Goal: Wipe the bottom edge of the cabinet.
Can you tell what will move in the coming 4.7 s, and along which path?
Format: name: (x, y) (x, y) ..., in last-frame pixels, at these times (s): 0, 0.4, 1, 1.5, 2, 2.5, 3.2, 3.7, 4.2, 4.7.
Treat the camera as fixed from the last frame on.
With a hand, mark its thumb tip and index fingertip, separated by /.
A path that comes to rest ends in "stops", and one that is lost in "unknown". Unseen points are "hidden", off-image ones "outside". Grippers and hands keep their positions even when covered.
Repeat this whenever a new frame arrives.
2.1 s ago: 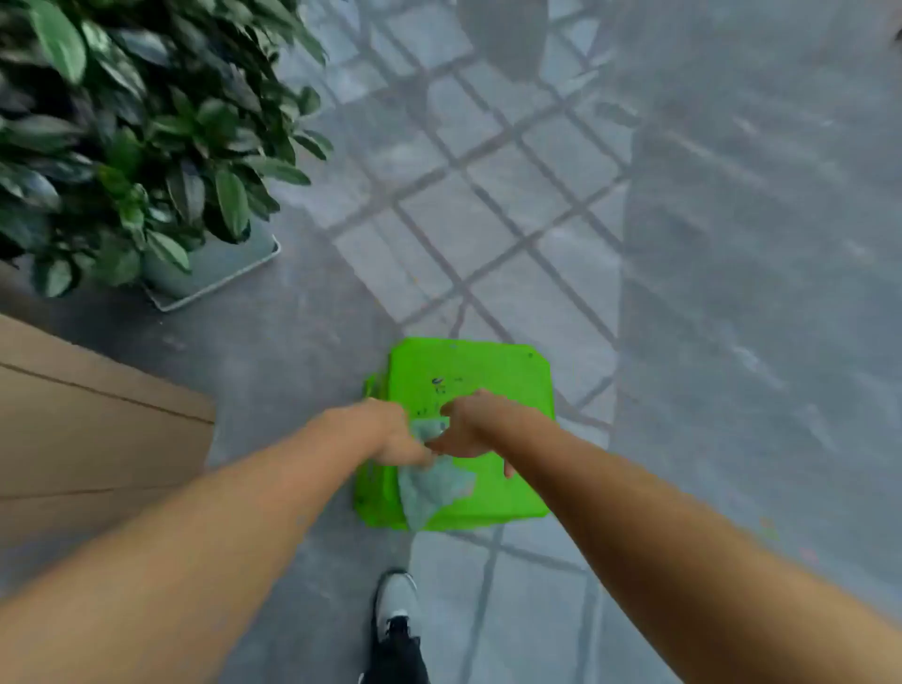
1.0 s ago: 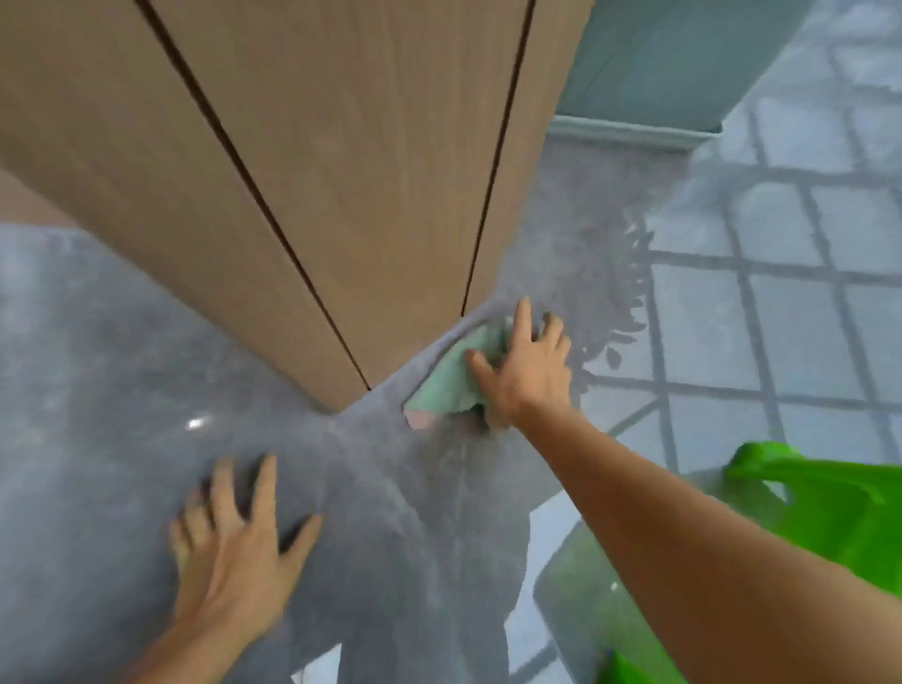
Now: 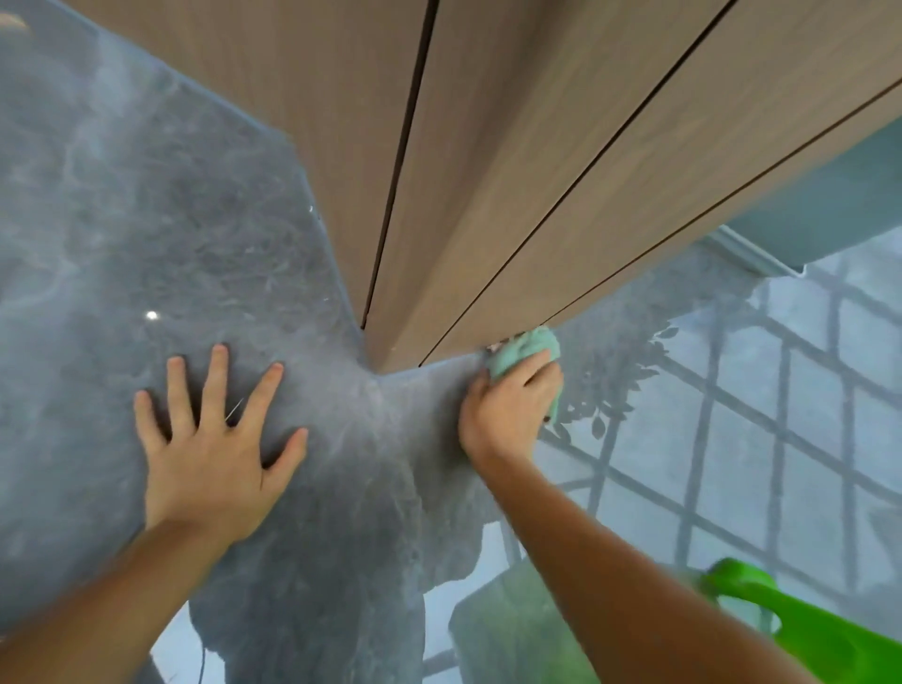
green and pink rag: (524, 361) (395, 403) (397, 404) (531, 365) (532, 368) (531, 369) (395, 404) (519, 371) (523, 386) (378, 420)
right hand: (490, 372)/(551, 362) (389, 429)/(441, 378) (321, 477)/(344, 401) (470, 396)/(490, 346) (468, 398)/(492, 347) (469, 398)/(493, 348) (314, 488)/(339, 412) (481, 415)/(490, 369) (536, 359)/(594, 332) (308, 445)/(390, 380)

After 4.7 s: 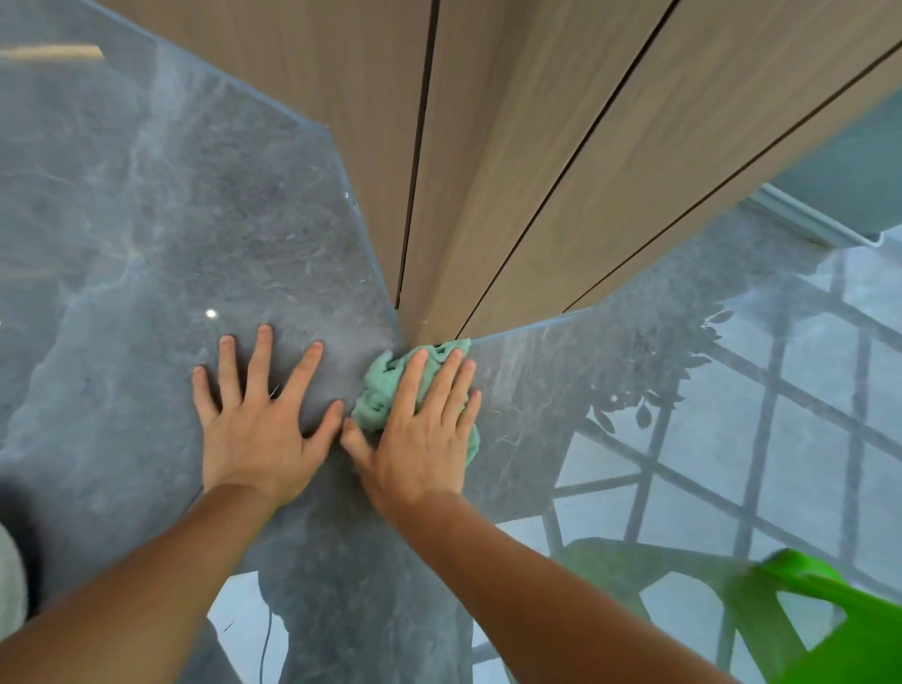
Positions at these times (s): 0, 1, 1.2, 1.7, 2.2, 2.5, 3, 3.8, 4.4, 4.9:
green and pink rag: (413, 395) (381, 400) (363, 374) (302, 240) (285, 184) (318, 315) (412, 406) (426, 372) (514, 356) (447, 367)
left hand: (337, 403)/(311, 346) (336, 408)/(311, 346) (310, 396)/(302, 345) (258, 358)/(195, 318) stops
right hand: (346, 417)/(424, 356) (338, 473)/(354, 383) (318, 444)/(341, 349) (253, 277)/(296, 206) (236, 212)/(255, 166) (275, 370)/(298, 300) (401, 456)/(411, 394) (357, 406)/(423, 350) (495, 407)/(499, 354) (343, 444)/(394, 363)

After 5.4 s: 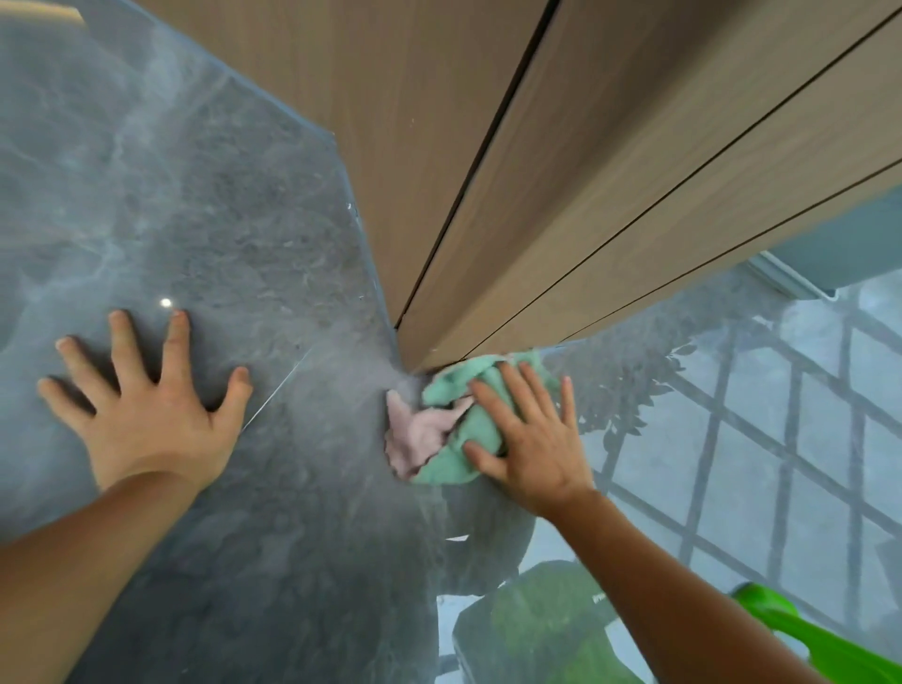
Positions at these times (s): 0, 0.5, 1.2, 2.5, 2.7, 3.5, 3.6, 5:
green and pink rag: (462, 420) (467, 395) (566, 382) (299, 274) (309, 318) (293, 226) (295, 241) (461, 405)
right hand: (467, 436)/(477, 382) (382, 429)/(448, 382) (536, 407)/(575, 382) (258, 330)/(308, 255) (265, 384)/(321, 303) (247, 223)/(277, 170) (251, 247)/(279, 186) (430, 376)/(529, 341)

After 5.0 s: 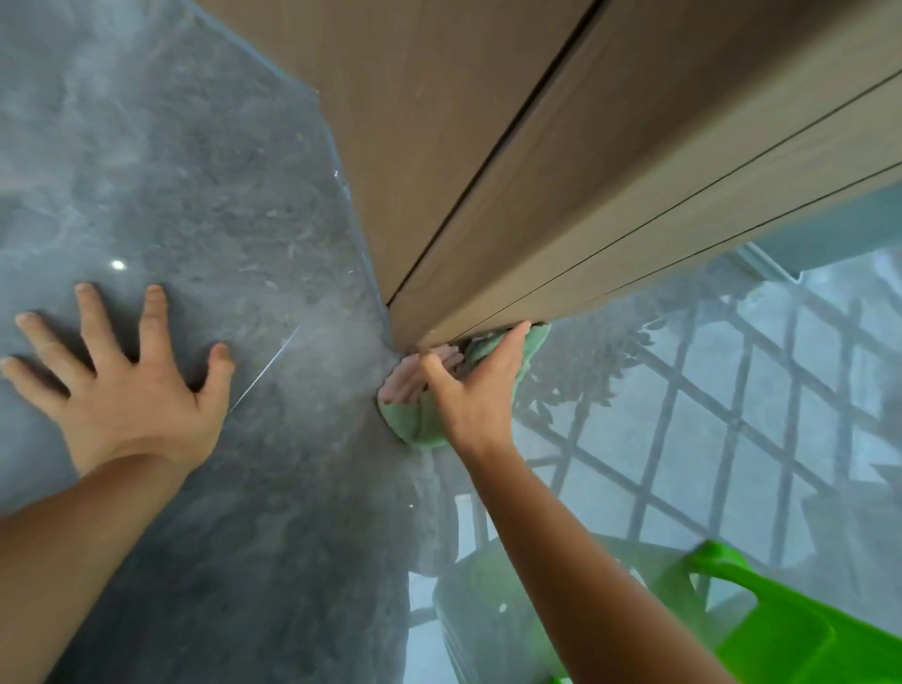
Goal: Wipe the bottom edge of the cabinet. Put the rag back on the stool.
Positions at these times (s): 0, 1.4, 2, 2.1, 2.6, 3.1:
green and pink rag: (451, 384) (561, 337) (436, 379) (421, 380) (358, 537) hidden
left hand: (225, 350)/(160, 296) (225, 350)/(158, 300) (224, 351)/(153, 299) (225, 352)/(154, 301) (281, 425)/(268, 421) unknown
right hand: (422, 355)/(518, 320) (509, 355)/(611, 320) (429, 377)/(489, 353) (385, 396)/(469, 357) (304, 567)/(382, 531) unknown

